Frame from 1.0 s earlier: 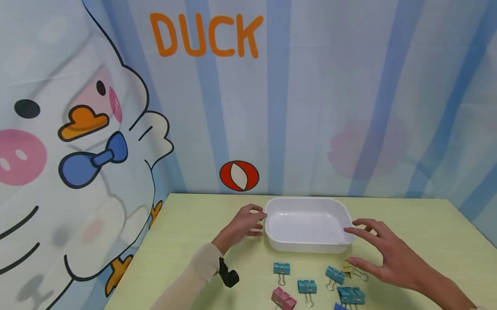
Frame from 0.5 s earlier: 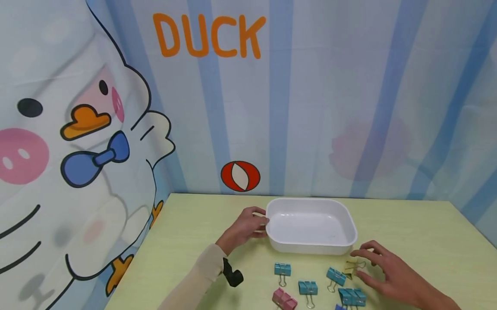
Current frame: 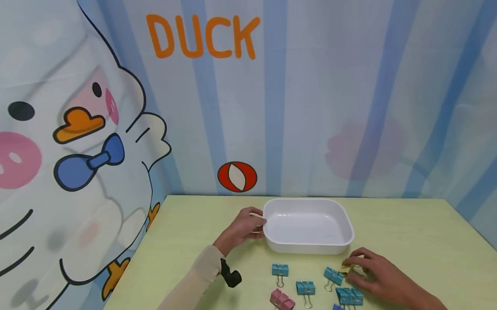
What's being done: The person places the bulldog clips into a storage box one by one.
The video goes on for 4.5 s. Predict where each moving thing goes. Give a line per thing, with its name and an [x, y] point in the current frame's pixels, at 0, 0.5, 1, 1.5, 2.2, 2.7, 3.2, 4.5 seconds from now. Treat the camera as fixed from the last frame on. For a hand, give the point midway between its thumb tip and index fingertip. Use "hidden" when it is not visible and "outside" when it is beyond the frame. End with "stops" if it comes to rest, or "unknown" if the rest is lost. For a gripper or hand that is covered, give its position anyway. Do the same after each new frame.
yellow bulldog clip: [346, 269] [349, 265] [345, 237] [326, 206] [321, 200] [313, 226] stops
right hand: [336, 263] [339, 260] [337, 233] [319, 206] [313, 200] [311, 203] [316, 246] [324, 266]

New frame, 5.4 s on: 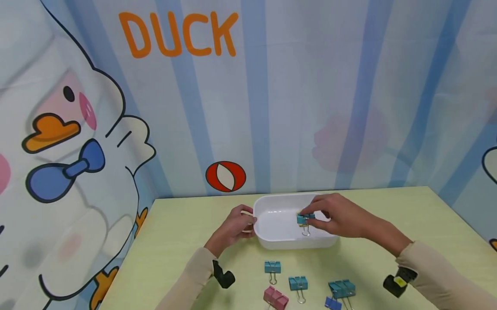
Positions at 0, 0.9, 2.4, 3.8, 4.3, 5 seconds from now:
teal bulldog clip: [305, 219] [288, 200] [291, 233] stops
large teal bulldog clip: [342, 288] [342, 288] [342, 288] [334, 248] [322, 206] [313, 195]
right hand: [298, 216] [285, 192] [324, 272] [322, 244] [311, 206] [303, 193]

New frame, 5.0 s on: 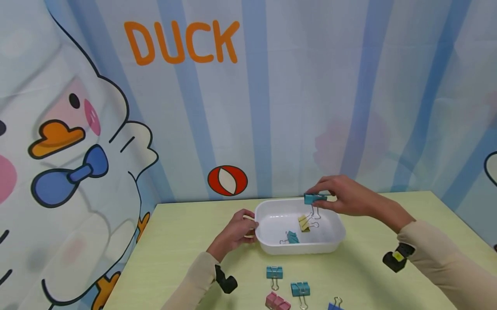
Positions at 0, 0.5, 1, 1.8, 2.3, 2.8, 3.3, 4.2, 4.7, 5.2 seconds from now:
large teal bulldog clip: [315, 199] [312, 212] [325, 236] stops
small blue bulldog clip: [335, 307] [335, 307] [335, 307] [335, 307] [334, 304] [334, 298] [326, 249] [305, 202] [308, 203] [284, 222]
right hand: [304, 198] [303, 198] [305, 207] [315, 286] [322, 295] [320, 290] [314, 246] [296, 201] [298, 202] [294, 204]

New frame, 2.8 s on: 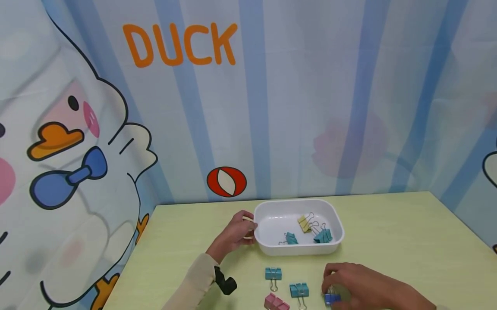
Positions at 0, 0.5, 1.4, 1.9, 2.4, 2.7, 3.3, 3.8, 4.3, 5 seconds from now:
small blue bulldog clip: [332, 299] [325, 249] [304, 203] [307, 203] [282, 222] stops
teal bulldog clip: [299, 290] [299, 290] [299, 290] [299, 290] [299, 290] [299, 290] [299, 290] [297, 287] [298, 284] [298, 270]
right hand: [319, 290] [312, 247] [294, 202] [296, 203] [292, 204] [291, 219] [290, 269] [288, 283] [288, 279] [288, 265]

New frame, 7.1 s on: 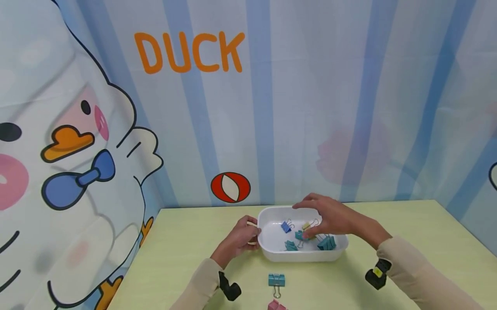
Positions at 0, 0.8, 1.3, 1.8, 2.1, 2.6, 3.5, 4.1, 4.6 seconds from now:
teal bulldog clip: [276, 280] [276, 280] [276, 279] [275, 278] [271, 272] [273, 235] [276, 204] [279, 246] [279, 246]
right hand: [293, 218] [274, 268] [271, 273] [270, 271] [266, 265] [270, 232] [273, 202] [271, 207] [268, 251]

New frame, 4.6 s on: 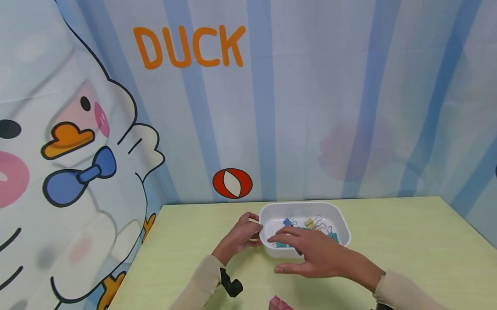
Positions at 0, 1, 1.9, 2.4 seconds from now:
pink bulldog clip: [280, 304] [279, 301] [277, 257] [285, 212]
right hand: [270, 248] [278, 294] [277, 251] [284, 209]

